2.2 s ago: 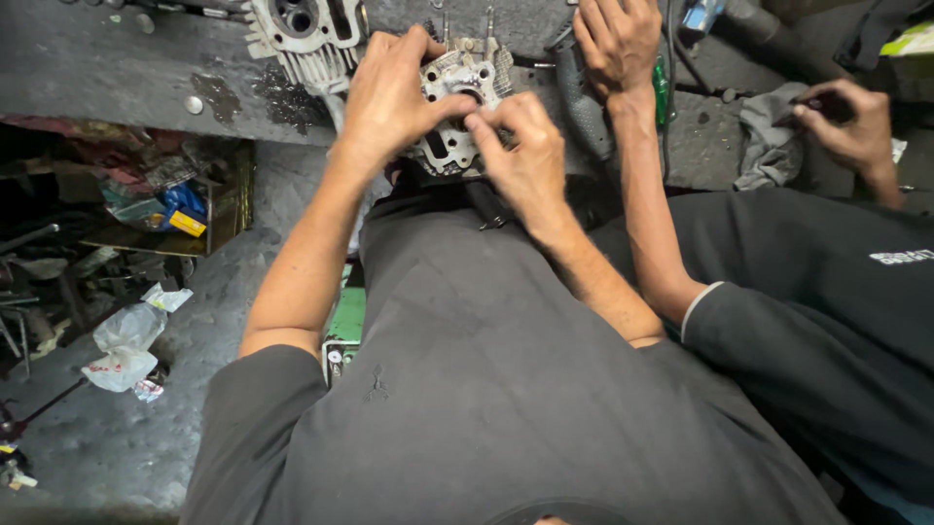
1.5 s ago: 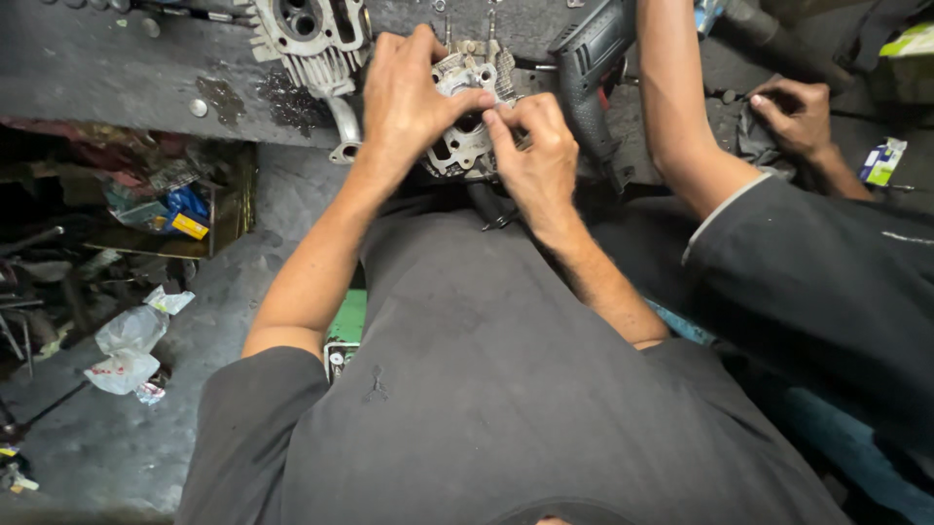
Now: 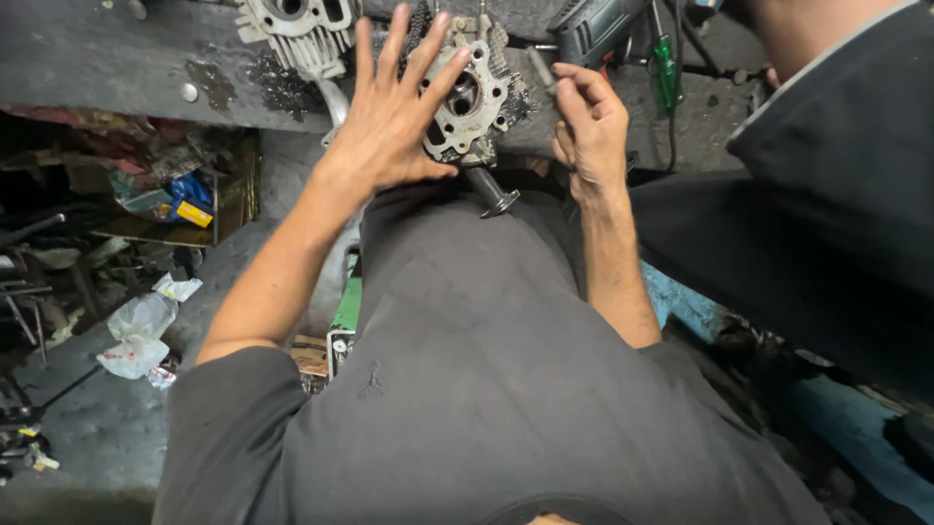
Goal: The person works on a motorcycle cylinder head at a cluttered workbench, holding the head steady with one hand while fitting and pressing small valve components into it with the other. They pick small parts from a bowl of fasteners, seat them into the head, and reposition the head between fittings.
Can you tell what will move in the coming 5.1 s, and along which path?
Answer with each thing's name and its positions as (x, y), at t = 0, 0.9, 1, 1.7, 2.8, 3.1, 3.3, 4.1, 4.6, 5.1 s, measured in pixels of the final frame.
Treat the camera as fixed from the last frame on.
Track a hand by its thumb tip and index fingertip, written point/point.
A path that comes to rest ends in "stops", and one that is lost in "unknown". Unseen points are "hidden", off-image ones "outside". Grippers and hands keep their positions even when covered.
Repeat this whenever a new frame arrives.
small scraper blade with brass-coloured handle: (549, 79) (471, 86) (479, 94) (480, 98) hidden hidden hidden hidden hidden hidden
left hand: (451, 182)/(464, 51) (475, 89)/(427, 3) (473, 90)/(428, 9) (466, 93)/(440, 15) (462, 86)/(448, 16) (466, 78)/(450, 15) (468, 83)/(451, 15) (470, 92)/(452, 19) (471, 95)/(451, 20) (463, 87)/(443, 14)
right hand: (566, 88)/(558, 75) (473, 99)/(492, 85) (472, 106)/(489, 91) (467, 102)/(482, 89) (471, 94)/(484, 86) (475, 89)/(491, 83) (475, 95)/(490, 86) (474, 100)/(489, 93) stops

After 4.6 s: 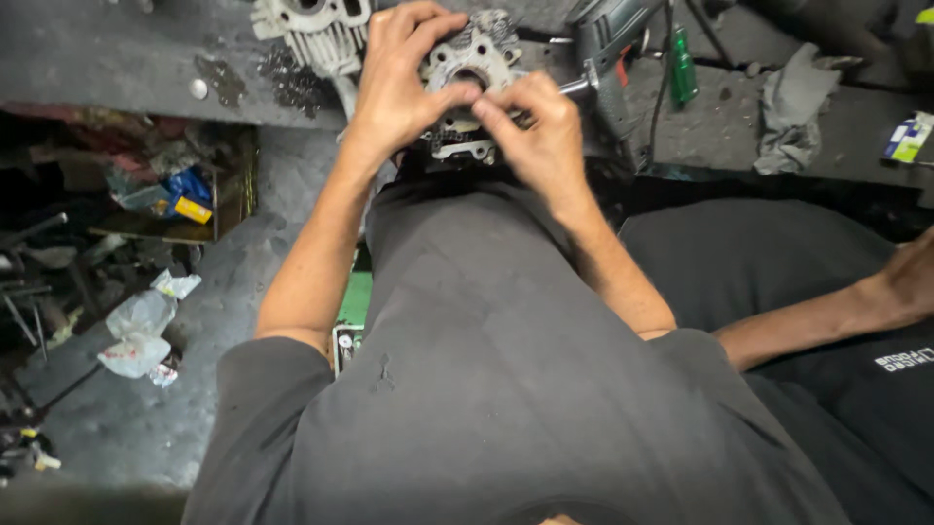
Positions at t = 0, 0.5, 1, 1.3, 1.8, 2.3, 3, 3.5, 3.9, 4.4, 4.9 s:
aluminium cylinder head with dark pipe: (467, 88) (467, 85) (464, 80) (459, 82) (462, 83) (461, 82) (463, 82) (466, 85) (469, 87) (477, 87) (494, 95)
small scraper blade with brass-coloured handle: hidden hidden (485, 101) hidden hidden hidden hidden hidden hidden (617, 99) (574, 101)
left hand: (477, 96)/(458, 22) (469, 89)/(450, 17) (473, 86)/(454, 18) (468, 92)/(451, 18) (471, 87)/(452, 16) (464, 86)/(450, 14) (467, 85)/(456, 17) (472, 87)/(455, 15) (459, 72)/(451, 18) (468, 176)/(485, 38) (522, 158)/(463, 64)
right hand: (480, 104)/(494, 97) (478, 102)/(491, 94) (478, 97)/(493, 93) (473, 105)/(488, 100) (480, 101)/(493, 97) (471, 99)/(486, 89) (473, 94)/(489, 84) (476, 98)/(492, 90) (519, 78)/(534, 66) (655, 83)/(608, 73) (585, 113)/(574, 101)

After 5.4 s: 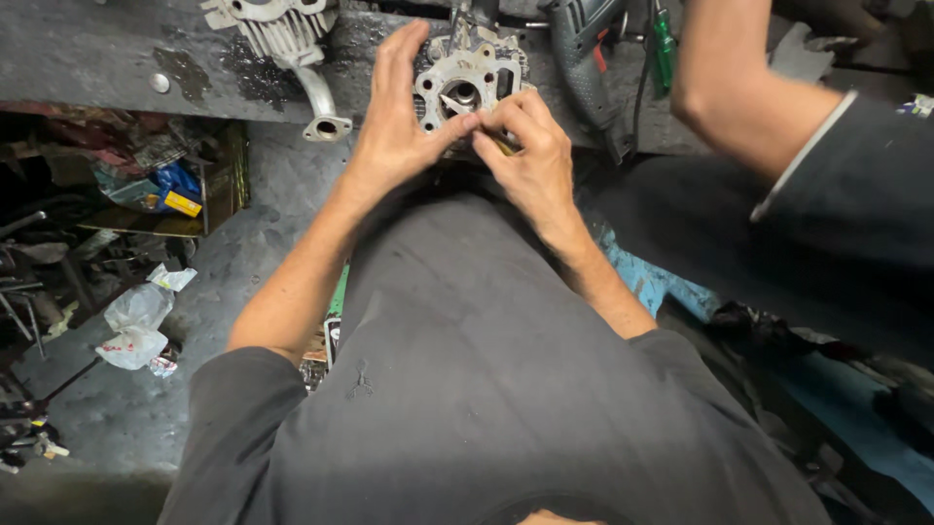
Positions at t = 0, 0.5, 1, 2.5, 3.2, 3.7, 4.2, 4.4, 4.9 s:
small scraper blade with brass-coloured handle: (483, 127) (487, 123) (486, 115) (483, 119) (484, 119) (481, 116) (479, 115) (489, 119) (533, 147)
left hand: (473, 119)/(418, 22) (474, 113)/(430, 25) (476, 105)/(431, 26) (466, 112)/(439, 28) (470, 108)/(437, 29) (464, 109)/(435, 31) (466, 106)/(430, 24) (445, 58)/(414, 8) (427, 14)/outside
right hand: (476, 132)/(488, 120) (475, 124)/(487, 120) (476, 119)/(489, 113) (472, 123)/(489, 121) (474, 123)/(489, 122) (472, 121)/(489, 121) (471, 119)/(488, 119) (481, 118)/(494, 112) (501, 157)/(524, 136)

